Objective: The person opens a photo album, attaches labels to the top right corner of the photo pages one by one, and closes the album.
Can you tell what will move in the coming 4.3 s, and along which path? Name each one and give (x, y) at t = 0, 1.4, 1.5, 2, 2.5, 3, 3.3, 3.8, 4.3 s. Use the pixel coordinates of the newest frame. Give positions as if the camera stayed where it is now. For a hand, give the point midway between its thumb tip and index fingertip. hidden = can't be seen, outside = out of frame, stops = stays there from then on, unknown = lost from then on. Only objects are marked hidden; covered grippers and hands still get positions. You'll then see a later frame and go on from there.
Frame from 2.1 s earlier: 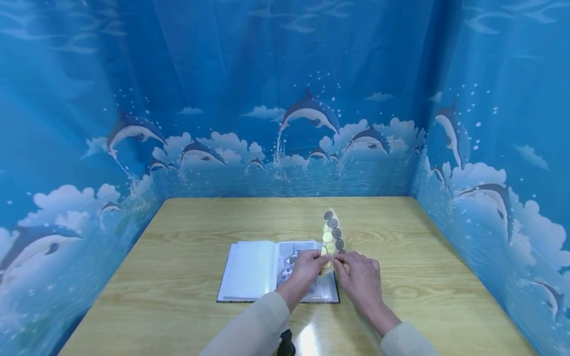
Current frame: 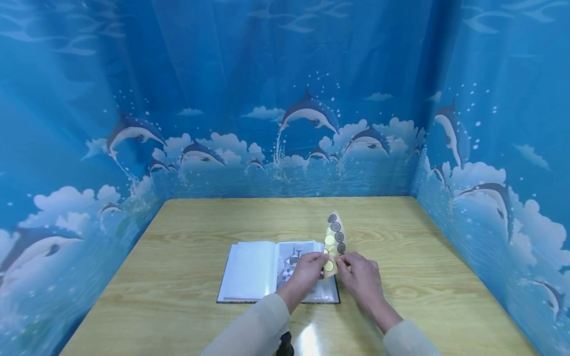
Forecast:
yellow sticker sheet: (334, 244) (343, 245) (345, 245) (344, 241) (346, 244) (347, 248) (353, 251) (351, 258) (351, 258)
round sticker label: hidden hidden hidden hidden hidden (353, 253) (361, 245) (352, 246) (342, 248)
left hand: (330, 259) (331, 256) (332, 256) (336, 259) (337, 259) (338, 261) (348, 267) (343, 267) (315, 268)
right hand: (338, 261) (339, 252) (336, 257) (333, 255) (339, 256) (356, 255) (364, 246) (356, 247) (345, 249)

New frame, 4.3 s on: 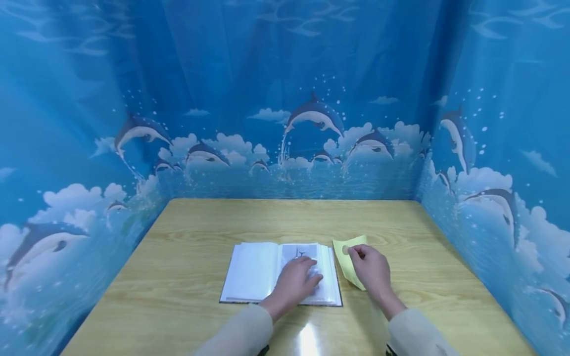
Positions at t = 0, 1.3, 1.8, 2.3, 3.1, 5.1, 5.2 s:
yellow sticker sheet: (348, 262) (348, 262) (348, 262) (348, 262) (348, 262) (398, 246) (387, 249)
round sticker label: (346, 250) hidden hidden hidden hidden (309, 250) (309, 250)
left hand: (318, 270) (302, 285) unknown
right hand: (349, 251) (315, 245) (310, 254) (305, 261) unknown

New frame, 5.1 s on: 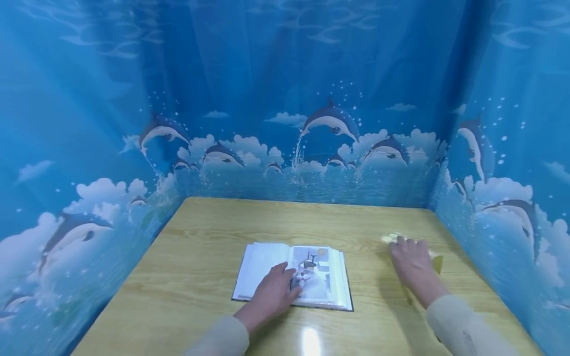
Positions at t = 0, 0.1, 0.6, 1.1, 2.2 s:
yellow sticker sheet: (412, 252) (401, 255) stops
left hand: (296, 279) (285, 274) (253, 266) (245, 261) (244, 256)
right hand: (395, 255) (372, 266) (335, 272) stops

